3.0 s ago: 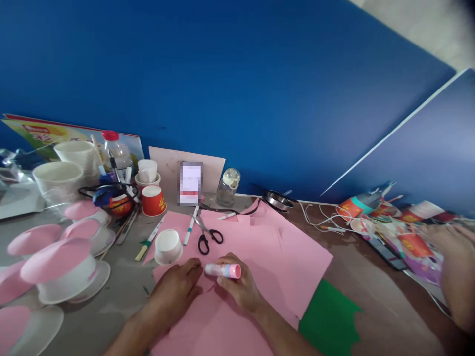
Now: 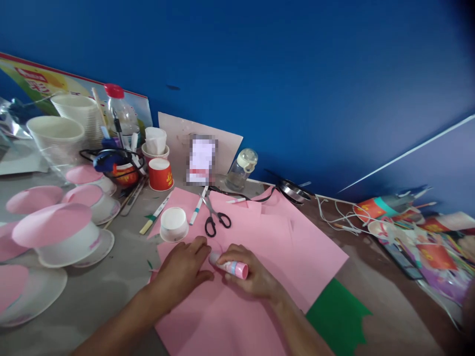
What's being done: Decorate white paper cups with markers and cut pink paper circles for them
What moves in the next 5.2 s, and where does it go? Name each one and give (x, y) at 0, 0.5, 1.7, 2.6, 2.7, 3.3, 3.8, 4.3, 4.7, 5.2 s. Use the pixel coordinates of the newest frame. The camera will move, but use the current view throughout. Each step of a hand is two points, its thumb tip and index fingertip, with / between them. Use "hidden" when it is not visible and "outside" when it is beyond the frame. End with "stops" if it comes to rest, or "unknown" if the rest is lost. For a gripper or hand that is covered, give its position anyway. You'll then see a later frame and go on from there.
pink and white glue stick: (229, 265) (231, 267) (232, 262) (231, 270) (231, 269) (250, 235) (249, 231) (236, 197) (230, 177) (222, 177)
right hand: (222, 277)/(218, 265) (223, 279)/(218, 267) (225, 272)/(220, 258) (222, 281)/(218, 267) (224, 282)/(219, 268) (251, 254)/(246, 228) (252, 235)/(249, 222) (232, 198)/(233, 199) (225, 180)/(229, 176) (219, 181)/(221, 181)

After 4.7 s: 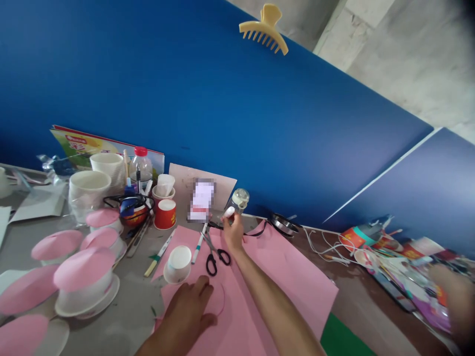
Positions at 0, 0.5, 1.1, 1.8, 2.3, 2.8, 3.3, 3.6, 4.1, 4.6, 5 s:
pink paper circle: (214, 298) (214, 298) (213, 296) (212, 294) (212, 298) (211, 299) (212, 298) (218, 278) (216, 275) (214, 278) (213, 281)
left hand: (209, 316)/(214, 295) (209, 316)/(214, 295) (209, 311)/(214, 296) (203, 291)/(212, 277) (204, 289)/(204, 276) (203, 291)/(205, 278) (203, 290)/(204, 292) (209, 281)/(204, 286) (210, 279)/(204, 286) (214, 283)/(209, 289) (213, 284)/(208, 285)
right hand: (224, 216)/(228, 212) (219, 217)/(220, 217) (226, 266)/(221, 263) (224, 286)/(219, 276) (224, 286)/(218, 281) (225, 283)/(218, 278) (221, 290)/(218, 290) (229, 275)/(231, 283) (226, 280)/(227, 286) (222, 284)/(221, 295) (220, 287)/(217, 293)

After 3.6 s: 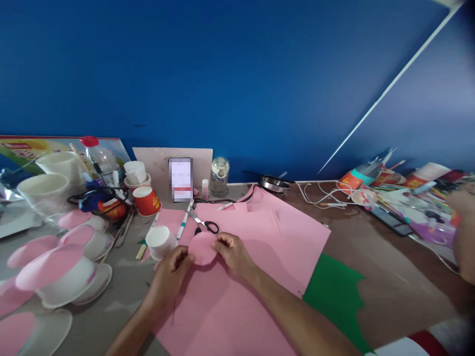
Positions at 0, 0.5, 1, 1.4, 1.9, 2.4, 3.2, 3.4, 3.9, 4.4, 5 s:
pink paper circle: (203, 248) (200, 246) (199, 249) (197, 252) (196, 253) (199, 253) (202, 258) (202, 257) (200, 259) (194, 269) (196, 260)
left hand: (194, 253)/(192, 258) (193, 251)/(192, 258) (198, 253)/(195, 260) (198, 254)/(195, 256) (198, 254)/(198, 258) (199, 254)/(201, 259) (199, 261)/(201, 264) (198, 265)/(203, 261) (198, 263)/(204, 258) (178, 265)/(193, 256) (176, 254)/(184, 250)
right hand: (212, 243)/(216, 250) (211, 248)/(212, 254) (207, 253)/(207, 261) (202, 256)/(201, 262) (202, 260)/(201, 260) (202, 258)/(199, 261) (206, 257)/(202, 259) (205, 255)/(202, 259) (205, 257)/(202, 263) (216, 250)/(208, 245) (207, 257)/(205, 238)

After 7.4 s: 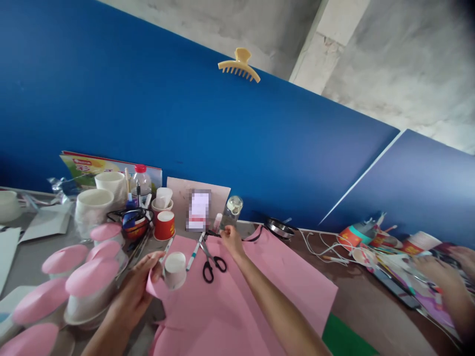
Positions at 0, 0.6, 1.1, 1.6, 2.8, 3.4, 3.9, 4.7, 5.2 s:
pink and white glue stick: (217, 222) (219, 220) (218, 225) (209, 243) (185, 243) (185, 245) (192, 244) (180, 250) (184, 256)
pink paper circle: (154, 282) (152, 302) (157, 320) (158, 327) (159, 328) stops
left hand: (161, 252)/(165, 257) (170, 268)/(168, 256) (175, 282)/(178, 262) (173, 281)/(177, 265) (177, 285)/(178, 267) stops
right hand: (222, 230)/(223, 227) (214, 225)/(219, 222) (214, 227)/(216, 222) (210, 241)/(210, 231) (178, 246)/(180, 249) (179, 246)/(185, 251) (185, 247)/(190, 256) (174, 252)/(175, 254) (182, 260)/(187, 266)

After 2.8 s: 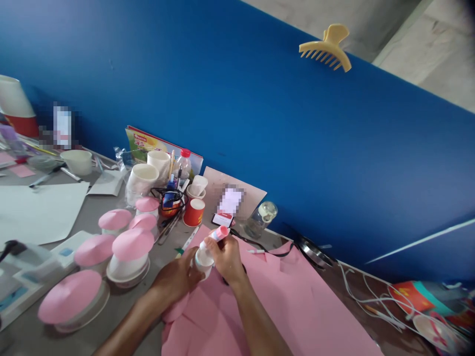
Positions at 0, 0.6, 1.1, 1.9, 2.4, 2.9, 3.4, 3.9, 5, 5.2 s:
pink and white glue stick: (215, 237) (214, 239) (221, 240) (209, 243) (212, 250) (221, 242) (210, 254) (221, 246) stops
right hand: (207, 237)/(207, 240) (207, 237)/(211, 244) (213, 240)/(217, 251) (203, 243)/(203, 245) (209, 254)/(213, 262) (213, 244)/(212, 245) (206, 260)/(212, 267) (217, 251)/(215, 247) (212, 242)/(213, 244) (213, 245)/(216, 252)

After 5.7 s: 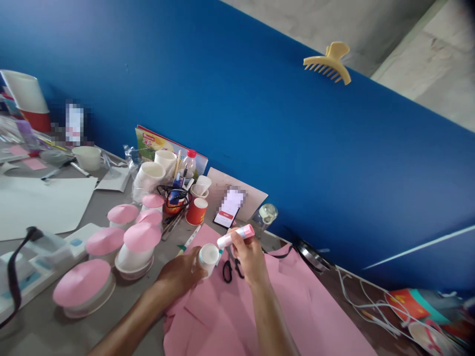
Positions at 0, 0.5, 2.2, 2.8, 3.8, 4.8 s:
pink and white glue stick: (235, 236) (228, 238) (221, 246) (215, 244) (239, 235) (252, 264)
pink paper circle: (176, 305) (176, 305) (177, 305) (177, 306) (176, 304) (185, 290)
left hand: (200, 270)/(203, 256) (200, 270)/(203, 256) (201, 269)/(203, 257) (202, 271)/(202, 260) (200, 270)/(203, 256) (204, 254)/(211, 244)
right hand: (233, 230)/(228, 236) (222, 238)/(225, 247) (215, 249)/(213, 254) (208, 245)/(207, 241) (248, 235)/(237, 223) (255, 267)/(250, 261)

